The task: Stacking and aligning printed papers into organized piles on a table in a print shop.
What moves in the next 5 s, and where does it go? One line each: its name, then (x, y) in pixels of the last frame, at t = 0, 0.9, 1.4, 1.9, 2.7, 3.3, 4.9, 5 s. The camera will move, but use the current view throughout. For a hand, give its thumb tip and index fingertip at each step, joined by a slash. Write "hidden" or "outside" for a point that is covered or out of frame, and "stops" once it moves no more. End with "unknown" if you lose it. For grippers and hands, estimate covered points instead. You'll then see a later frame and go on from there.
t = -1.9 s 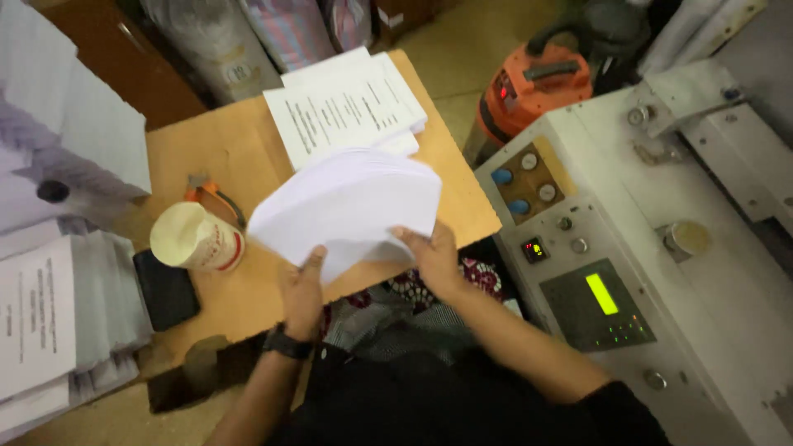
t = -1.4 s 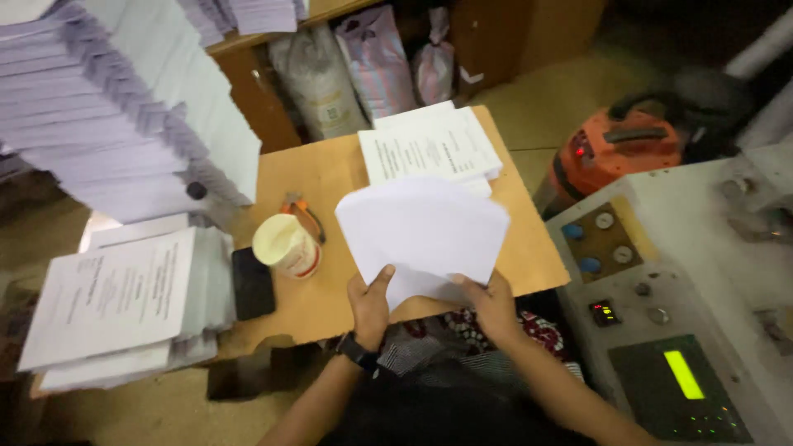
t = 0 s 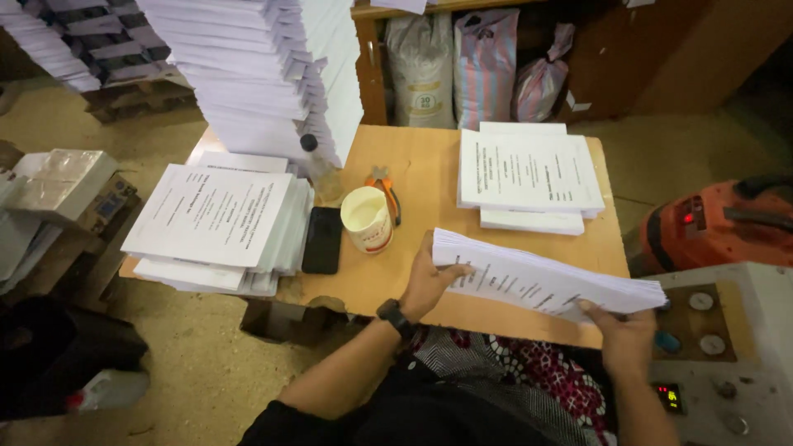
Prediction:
bundle of white printed sheets: (543, 282) (551, 268) (546, 247) (548, 252) (535, 153) (527, 156) (524, 156) (530, 163)
left hand: (471, 265)/(452, 243) (467, 261)/(462, 237) (471, 222)/(471, 198) (469, 183)/(460, 177) (453, 223)/(439, 203) (475, 210)/(464, 186) (488, 185)/(501, 187) (505, 191)/(511, 190)
right hand: (583, 302)/(600, 290) (580, 296)/(594, 280) (593, 282)/(596, 267) (586, 281)/(599, 265) (534, 187)/(548, 193) (526, 189)/(541, 200) (559, 139)/(581, 124) (567, 189)/(585, 163)

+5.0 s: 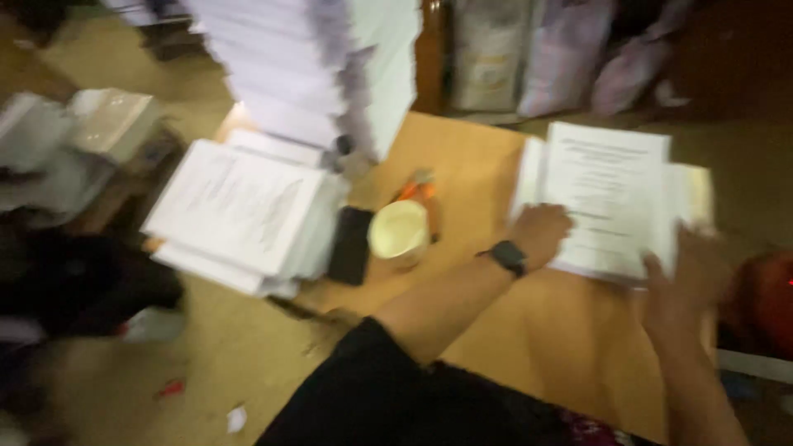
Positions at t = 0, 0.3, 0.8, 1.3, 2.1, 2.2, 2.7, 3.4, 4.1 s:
bundle of white printed sheets: (238, 206) (238, 206) (238, 206) (213, 208) (551, 423) (535, 431) outside (632, 430) (601, 351)
left hand: (566, 235)/(574, 234) (485, 306)/(506, 301) (325, 232)/(278, 213) (270, 205)/(266, 199) (420, 413)/(432, 384) (460, 440)/(465, 409) outside (535, 425)/(525, 420) (534, 357)/(531, 339)

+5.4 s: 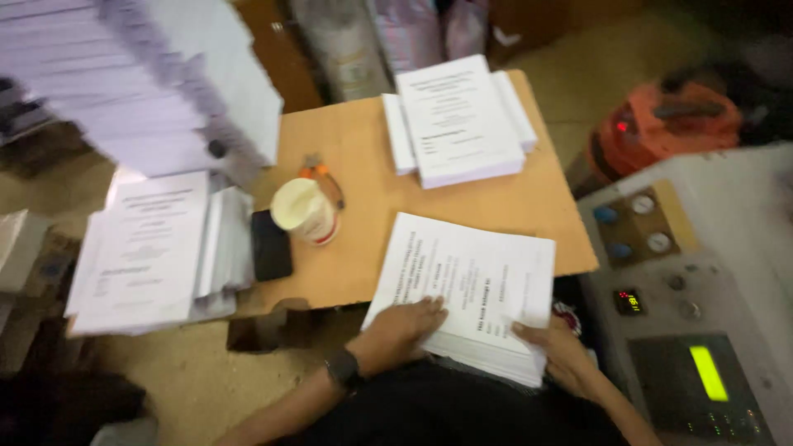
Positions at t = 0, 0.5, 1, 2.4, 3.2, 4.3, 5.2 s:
bundle of white printed sheets: (463, 292) (482, 219) (485, 220) (457, 95) (462, 96) (458, 113) (458, 113)
bundle of white printed sheets: (146, 250) (146, 250) (146, 250) (146, 250) (146, 250) (146, 250) (144, 220)
left hand: (427, 354)/(445, 314) (386, 224)/(382, 213) (407, 230)/(393, 217) (410, 111)/(393, 114) (411, 118)/(397, 120) (333, 222)/(300, 180) (127, 277)/(112, 259)
right hand: (512, 330)/(505, 310) (531, 243)/(538, 222) (528, 230)/(542, 215) (500, 95)/(521, 76) (418, 115)/(414, 97) (561, 204)/(546, 218) (474, 284)/(474, 243)

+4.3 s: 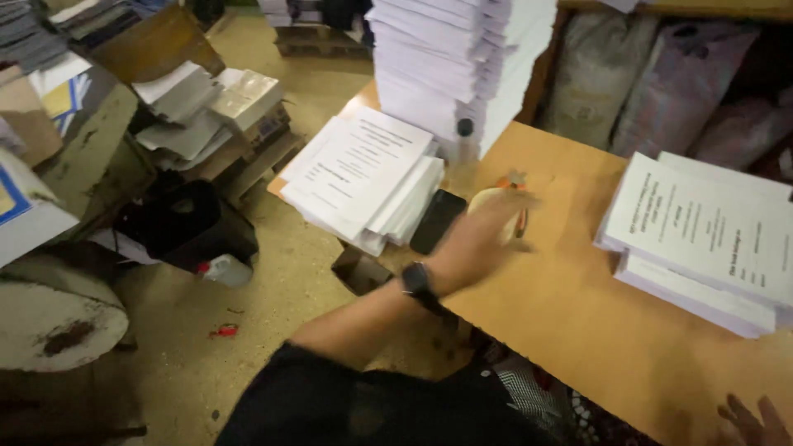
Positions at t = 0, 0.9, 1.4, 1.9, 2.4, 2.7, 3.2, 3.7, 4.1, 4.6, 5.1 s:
bundle of white printed sheets: (359, 167) (364, 146) (378, 238) (634, 353) (618, 415) (664, 386) (652, 342) (669, 340) (694, 346) (591, 396) (672, 370)
left hand: (534, 254)/(536, 203) (335, 182)/(332, 162) (348, 219)/(374, 193) (574, 366)/(568, 301) (535, 425)/(559, 390) (561, 383)/(565, 376) (605, 342)/(613, 315) (602, 340)/(609, 329) (585, 336)/(595, 327) (528, 408)/(556, 374) (574, 307)/(570, 285)
right hand: (761, 391)/(725, 390) (645, 416)/(676, 378) (551, 408)/(627, 332) outside outside/(631, 440) outside (677, 403)/(676, 385) (688, 400)/(702, 386) outside/(720, 402) outside/(652, 445) (735, 430)/(780, 420)

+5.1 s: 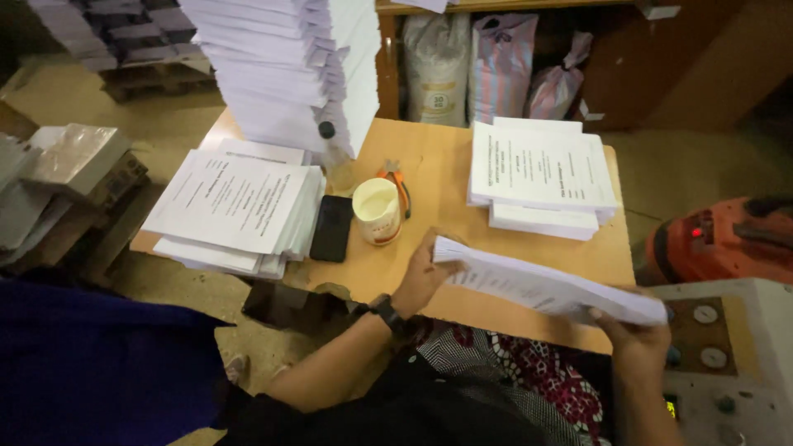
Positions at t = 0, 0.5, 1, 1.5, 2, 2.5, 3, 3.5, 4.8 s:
bundle of white printed sheets: (548, 287) (556, 272) (547, 272) (513, 305) (516, 307) (539, 314) (539, 273) (547, 165) (546, 170)
left hand: (464, 263)/(455, 246) (476, 257)/(462, 241) (460, 270)/(460, 246) (471, 308)/(462, 297) (476, 307)/(460, 294) (479, 290)/(484, 276) (435, 209)/(461, 226) (435, 286)/(446, 300) (322, 247)/(322, 238)
right hand: (597, 314)/(619, 294) (589, 296)/(610, 289) (576, 304)/(593, 290) (554, 321)/(593, 289) (531, 299)/(545, 268) (611, 328)/(605, 321) (587, 293)/(600, 277) (564, 202)/(561, 205) (559, 303)/(544, 295)

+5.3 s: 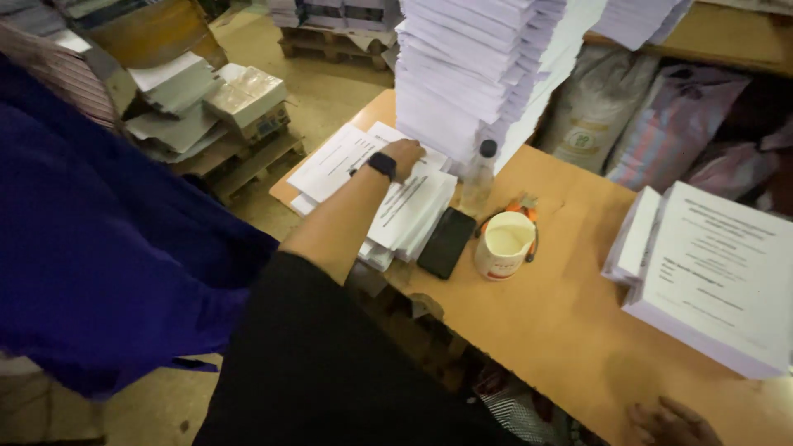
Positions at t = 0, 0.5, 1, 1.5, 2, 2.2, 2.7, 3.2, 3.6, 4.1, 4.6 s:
bundle of white printed sheets: (365, 183) (372, 183) (423, 226) outside (560, 436) (560, 439) (596, 434) (679, 416) (675, 403) (717, 414) (581, 445)
left hand: (406, 173)/(422, 162) (399, 189)/(421, 164) (364, 178)/(369, 175) (603, 432)/(624, 430) (472, 415)/(483, 428) outside/(495, 412) (507, 412)/(513, 400) (581, 378)/(580, 370) (583, 383)/(585, 373) (580, 372)/(584, 366) outside
right hand: (655, 430)/(640, 411) outside/(664, 425) (606, 437)/(580, 418) outside outside outside outside outside/(669, 425) (660, 437)/(660, 423) outside/(691, 442) outside

